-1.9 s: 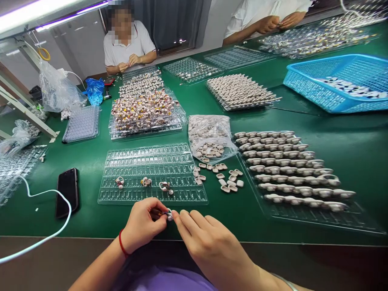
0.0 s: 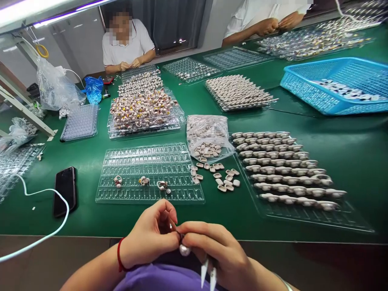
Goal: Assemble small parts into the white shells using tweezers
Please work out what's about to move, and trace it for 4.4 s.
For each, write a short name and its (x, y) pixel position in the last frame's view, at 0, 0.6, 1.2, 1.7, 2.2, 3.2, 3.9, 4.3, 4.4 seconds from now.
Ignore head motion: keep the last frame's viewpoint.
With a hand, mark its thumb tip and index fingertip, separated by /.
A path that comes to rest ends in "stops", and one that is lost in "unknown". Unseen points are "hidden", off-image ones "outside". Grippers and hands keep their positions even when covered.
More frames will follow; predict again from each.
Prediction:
white-tipped tweezers: (209, 272) (223, 269) (221, 269) (211, 268) (185, 227) (180, 226) (209, 180) (207, 224) (208, 226)
white clip-shaped earbud shell: (183, 246) (189, 244) (188, 247) (183, 246) (168, 222) (169, 221) (167, 218) (172, 222) (171, 221)
left hand: (180, 240)/(174, 223) (182, 223)/(178, 226) (188, 248)/(180, 242) (184, 245)/(179, 231) (173, 227)/(166, 221) (173, 226)/(166, 220) (172, 222)/(164, 217) (178, 226)/(170, 219) (178, 227)/(170, 219)
right hand: (195, 242)/(182, 245) (197, 239)/(191, 249) (196, 242)/(188, 250) (192, 243)/(183, 245) (195, 233)/(182, 226) (195, 235)/(182, 227) (210, 181)/(200, 178) (188, 224)/(182, 228) (184, 226)/(180, 228)

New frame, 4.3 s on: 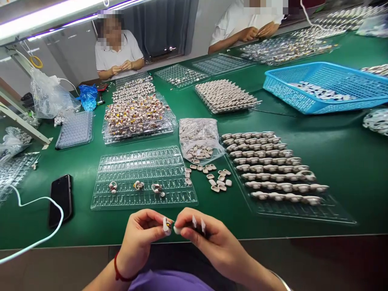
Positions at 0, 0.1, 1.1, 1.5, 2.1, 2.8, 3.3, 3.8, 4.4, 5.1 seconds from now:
white-tipped tweezers: (200, 227) (201, 229) (200, 227) (200, 229) (201, 228) (206, 231) (205, 225) (213, 253) (228, 242) (357, 211)
white clip-shaped earbud shell: (167, 226) (166, 226) (174, 223) (174, 224) (176, 226) (177, 233) (180, 229) (195, 245) (224, 232) (322, 195)
left hand: (173, 231)/(165, 224) (173, 231)/(165, 224) (175, 232)/(169, 221) (176, 233)/(171, 223) (176, 235)/(174, 228) (180, 243)/(174, 236) (176, 234)/(177, 230) (182, 246)/(189, 226) (196, 238)/(188, 235) (152, 195)/(154, 190)
right hand: (182, 227)/(177, 232) (178, 230)/(175, 232) (178, 225)/(174, 228) (176, 225)/(173, 228) (176, 228)/(174, 232) (176, 238)/(179, 243) (176, 234)/(181, 235) (186, 238)/(178, 247) (229, 231)/(206, 214) (317, 197)/(310, 191)

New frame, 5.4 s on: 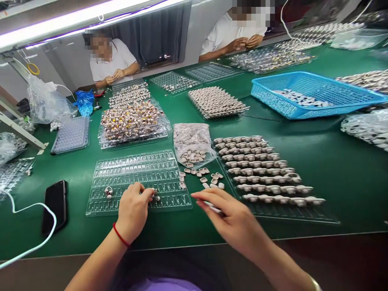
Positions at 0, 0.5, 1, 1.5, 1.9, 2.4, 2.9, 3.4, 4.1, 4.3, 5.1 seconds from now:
white-tipped tweezers: (213, 209) (189, 218) (195, 217) (200, 224) (204, 234) (204, 242) (212, 260) (211, 247) (213, 244) (203, 233) (194, 224)
white clip-shaped earbud shell: (154, 196) (168, 229) (174, 226) (169, 226) (169, 228) (169, 231) (170, 236) (174, 243) (173, 236) (171, 231) (173, 237)
left hand: (148, 196)/(154, 193) (158, 219)/(172, 222) (167, 230)/(166, 219) (168, 228)/(167, 227) (169, 232)/(169, 228) (168, 234)/(171, 227) (166, 235)/(174, 235) (172, 241)/(177, 244) (171, 236)/(170, 233) (169, 233)/(168, 227) (166, 235)/(171, 236)
right hand: (202, 201)/(191, 198) (170, 229)/(163, 228) (176, 226)/(173, 223) (173, 231)/(170, 222) (174, 231)/(172, 229) (175, 232)/(169, 232) (177, 239)/(169, 238) (175, 240)/(176, 249) (183, 230)/(177, 233) (175, 228)/(172, 229) (174, 230)/(172, 228)

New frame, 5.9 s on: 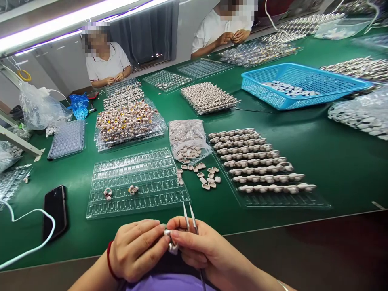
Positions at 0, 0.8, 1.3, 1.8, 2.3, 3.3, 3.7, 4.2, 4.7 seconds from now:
white-tipped tweezers: (192, 224) (189, 224) (189, 227) (190, 225) (203, 237) (205, 249) (204, 250) (204, 251) (199, 233)
left hand: (160, 252)/(172, 241) (155, 255)/(168, 243) (157, 255)/(170, 246) (161, 244)/(168, 238) (170, 235)/(173, 232) (169, 237)/(176, 236) (171, 245)/(170, 238) (169, 242)/(168, 236) (162, 237)/(166, 236)
right hand: (170, 233)/(171, 234) (170, 232)/(171, 235) (169, 233)/(170, 235) (171, 236)/(172, 236) (176, 237)/(168, 228) (181, 240)/(173, 237) (179, 241)/(174, 239) (178, 245)/(172, 242) (178, 238)/(173, 240)

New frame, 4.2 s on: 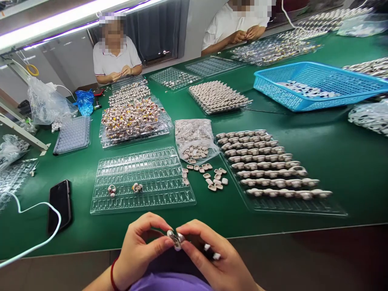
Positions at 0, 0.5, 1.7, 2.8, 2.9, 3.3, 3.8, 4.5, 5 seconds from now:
white-tipped tweezers: (210, 251) (204, 233) (205, 237) (215, 256) (215, 257) (216, 261) (226, 274) (205, 220) (201, 220)
white clip-shaped earbud shell: (176, 239) (179, 240) (182, 246) (180, 232) (180, 233) (178, 236) (179, 243) (177, 227) (176, 229)
left hand: (174, 240)/(173, 234) (166, 235)/(170, 234) (171, 241)/(176, 237) (178, 238)/(181, 228) (179, 240)/(182, 229) (174, 239)/(180, 230) (176, 245)/(186, 241) (171, 223)/(176, 221) (174, 225)/(173, 224)
right hand: (182, 243)/(176, 241) (183, 237)/(177, 239) (184, 242)/(179, 243) (187, 236)/(182, 233) (188, 237)/(182, 234) (188, 240)/(183, 237) (188, 247)/(181, 251) (180, 224)/(178, 221) (181, 223)/(182, 227)

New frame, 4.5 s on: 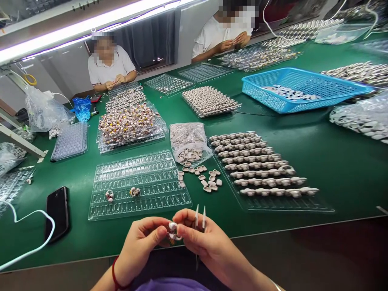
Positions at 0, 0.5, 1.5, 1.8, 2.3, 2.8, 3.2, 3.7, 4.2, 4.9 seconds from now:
white-tipped tweezers: (200, 223) (197, 223) (198, 227) (199, 227) (193, 233) (198, 229) (199, 234) (193, 239) (195, 227) (186, 236)
white clip-shaped earbud shell: (174, 231) (173, 233) (171, 238) (172, 238) (172, 246) (175, 231) (164, 220) (164, 221) (166, 226) (171, 223)
left hand: (168, 227)/(173, 225) (171, 229)/(171, 228) (170, 234)/(175, 233) (170, 236)/(174, 231) (171, 234)/(170, 238) (170, 228)/(167, 228) (165, 226)/(158, 216) (167, 232)/(165, 224) (161, 234)/(169, 228) (164, 231)/(171, 220)
right hand: (176, 227)/(175, 225) (177, 226)/(179, 231) (180, 229)/(184, 240) (176, 229)/(181, 237) (170, 236)/(172, 239) (180, 221)/(170, 226) (175, 225)/(172, 223) (174, 227)/(169, 228) (171, 227)/(169, 229) (177, 223)/(166, 224)

